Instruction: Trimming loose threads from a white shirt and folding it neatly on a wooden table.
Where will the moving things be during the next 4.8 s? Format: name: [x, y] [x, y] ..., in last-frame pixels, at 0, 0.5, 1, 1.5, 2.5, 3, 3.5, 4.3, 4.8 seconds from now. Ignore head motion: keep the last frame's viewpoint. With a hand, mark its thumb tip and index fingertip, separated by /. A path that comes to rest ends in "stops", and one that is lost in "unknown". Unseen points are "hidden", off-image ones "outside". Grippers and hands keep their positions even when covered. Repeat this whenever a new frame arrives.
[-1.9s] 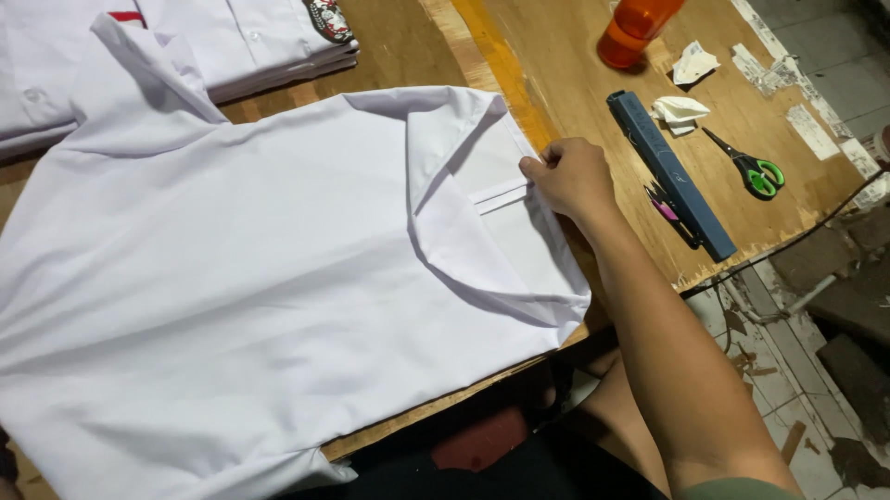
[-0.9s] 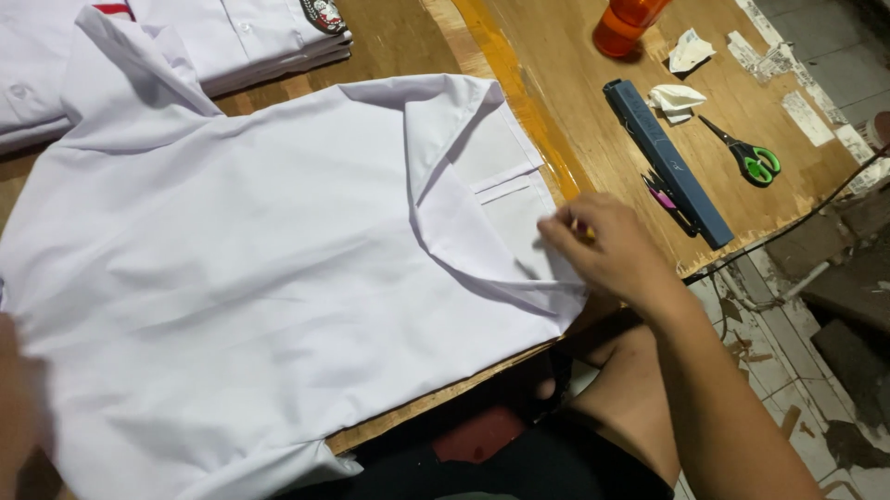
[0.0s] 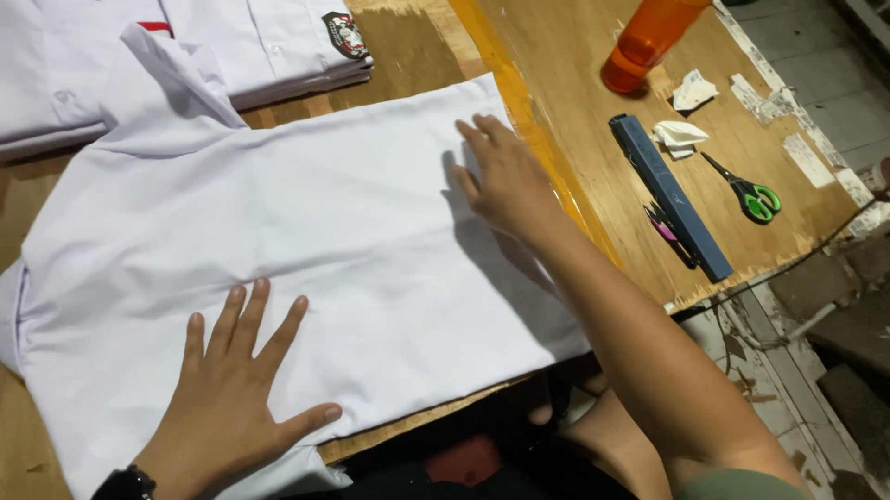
white short-sleeved shirt: [299, 264] [299, 264] [299, 264] [299, 264] [330, 278] [291, 286] [311, 277] [293, 272] [293, 272]
left hand: [339, 406]/[302, 297] [333, 220]/[281, 149] [374, 276]/[356, 186] [379, 312]/[345, 203] [95, 166]/[83, 192] [251, 279]/[210, 196] [254, 133]/[257, 113] [344, 202]/[327, 151] [373, 372]/[356, 265]
right hand: [459, 167]/[469, 123] [431, 130]/[451, 91] [384, 205]/[391, 148] [484, 200]/[511, 143] [345, 287]/[349, 217] [346, 190]/[340, 148] [469, 82]/[488, 84] [463, 102]/[479, 62] [471, 256]/[497, 198]

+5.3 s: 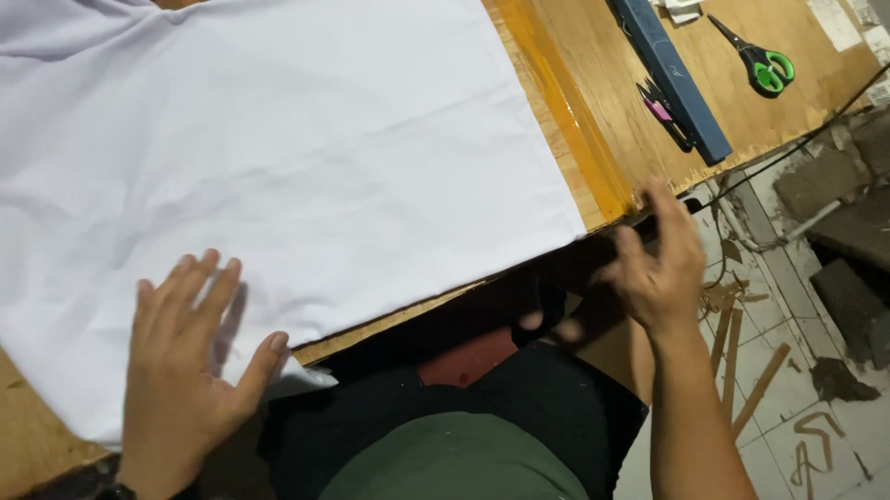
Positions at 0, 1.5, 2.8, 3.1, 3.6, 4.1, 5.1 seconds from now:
left hand: [284, 341]/[237, 267] [220, 411]/[215, 394] [201, 434]/[195, 414] [318, 339]/[285, 282] [330, 339]/[304, 293] [259, 309]/[255, 289] [107, 179]/[40, 113]
right hand: [624, 228]/[647, 179] [605, 268]/[617, 267] [438, 389]/[433, 355] [330, 355]/[322, 293] [575, 248]/[591, 210] [501, 195]/[518, 149] [382, 107]/[394, 35]

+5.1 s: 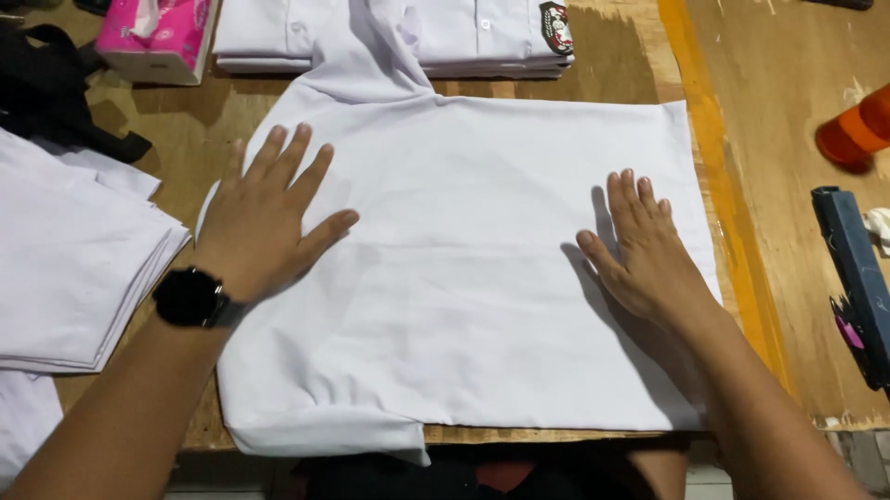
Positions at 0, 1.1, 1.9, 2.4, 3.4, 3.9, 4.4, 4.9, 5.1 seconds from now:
white short-sleeved shirt: [445, 253] [454, 256] [447, 253] [441, 242] [442, 254] [442, 254] [442, 254] [448, 253] [478, 207]
left hand: [354, 216]/[331, 148] [315, 104]/[287, 75] [207, 159]/[184, 160] [220, 158]/[216, 152] [366, 291]/[331, 188] [355, 368]/[351, 303] [293, 467]/[286, 469] [239, 429]/[295, 430] [187, 169]/[282, 150]
right hand: [586, 235]/[617, 177] [584, 161]/[620, 121] [582, 162]/[617, 123] [583, 161]/[618, 121] [603, 281]/[643, 217] [674, 413]/[689, 356] [711, 458]/[700, 426] [762, 387]/[745, 377] [757, 282]/[759, 281]

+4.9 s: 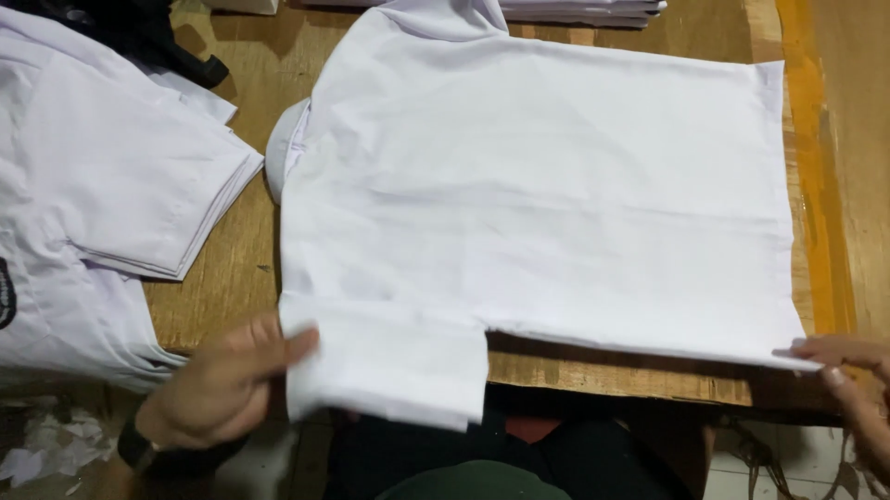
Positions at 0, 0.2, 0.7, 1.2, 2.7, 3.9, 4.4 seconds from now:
white short-sleeved shirt: [508, 194] [532, 158] [523, 164] [518, 162] [498, 175] [536, 148] [576, 139]
left hand: [318, 326]/[363, 338] [295, 58]/[375, 55] [317, 208]/[288, 202] [300, 163]/[285, 206] [520, 311]/[530, 227] [586, 332]/[631, 256] [583, 354]/[630, 265]
right hand: [821, 357]/[802, 347] [832, 252]/[834, 252] [807, 266]/[797, 287] [822, 230]/[805, 286] [779, 262]/[787, 301] [793, 257]/[803, 281] [619, 277]/[638, 216]

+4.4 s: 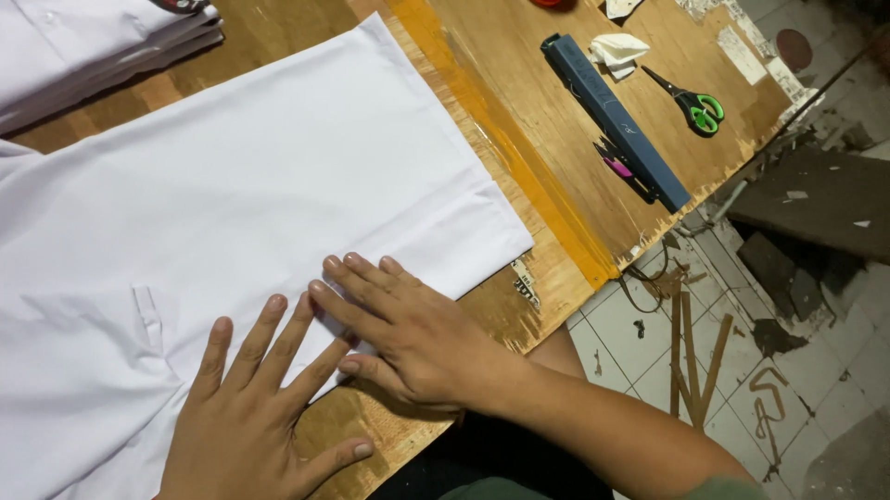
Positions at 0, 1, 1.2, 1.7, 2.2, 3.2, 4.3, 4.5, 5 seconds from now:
white short-sleeved shirt: [174, 264] [120, 344] [130, 340] [125, 338] [133, 319] [133, 319] [152, 300] stops
left hand: [374, 445]/[351, 330] outside outside outside [202, 437]/[177, 385] [220, 455]/[156, 347] [8, 344]/outside [10, 346]/outside outside
right hand: [346, 355]/[326, 275] [424, 271]/[451, 191] [419, 275]/[441, 219] [425, 262]/[455, 198] [259, 422]/[221, 350] [290, 371]/[299, 281] [121, 348]/[121, 313] [115, 329]/[162, 301] [155, 370]/[135, 223]

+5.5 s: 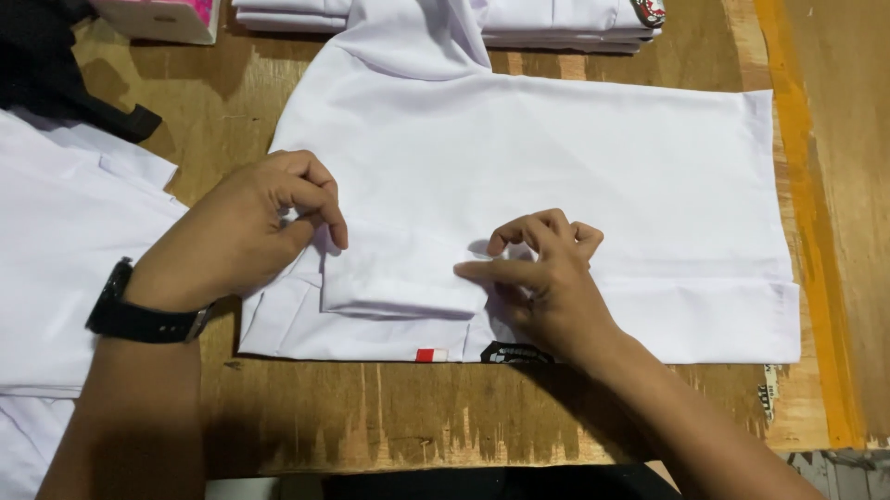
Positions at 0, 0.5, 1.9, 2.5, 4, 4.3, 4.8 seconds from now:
white short-sleeved shirt: [501, 215] [499, 220] [502, 233] [520, 240] [525, 284] stops
left hand: [301, 222]/[338, 251] [353, 225]/[323, 187] [318, 282]/[269, 297] [313, 275]/[262, 254] [531, 220]/[498, 130] [535, 219]/[486, 112] [397, 165]/[363, 103]
right hand: [474, 291]/[463, 272] [443, 331]/[446, 281] [753, 302]/[764, 281] [771, 296]/[794, 297] [644, 188]/[669, 142] [703, 169]/[761, 137] [708, 171]/[776, 141]

